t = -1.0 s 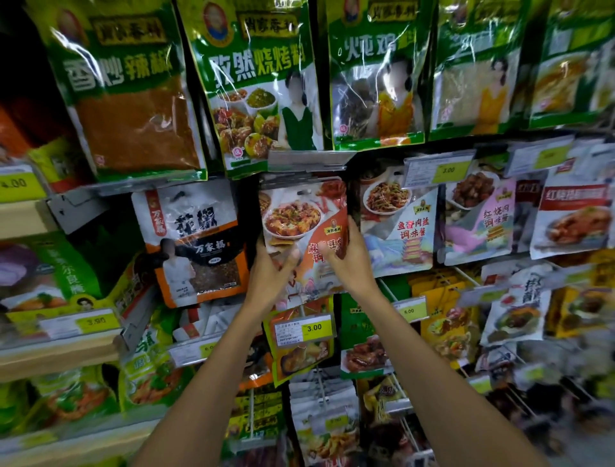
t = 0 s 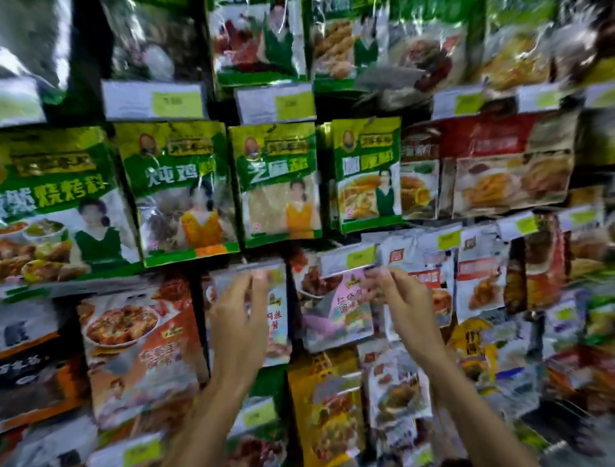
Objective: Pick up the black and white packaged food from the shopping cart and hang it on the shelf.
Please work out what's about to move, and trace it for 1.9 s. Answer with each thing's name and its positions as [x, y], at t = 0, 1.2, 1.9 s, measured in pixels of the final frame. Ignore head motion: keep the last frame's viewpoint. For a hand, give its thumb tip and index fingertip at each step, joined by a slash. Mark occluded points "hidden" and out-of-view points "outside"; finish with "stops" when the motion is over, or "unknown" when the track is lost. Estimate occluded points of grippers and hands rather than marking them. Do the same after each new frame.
left hand: [261, 275]/[276, 275] [339, 168]/[309, 168] [338, 161]/[307, 169]
right hand: [382, 270]/[364, 278] [373, 168]/[368, 166] [375, 163]/[368, 162]

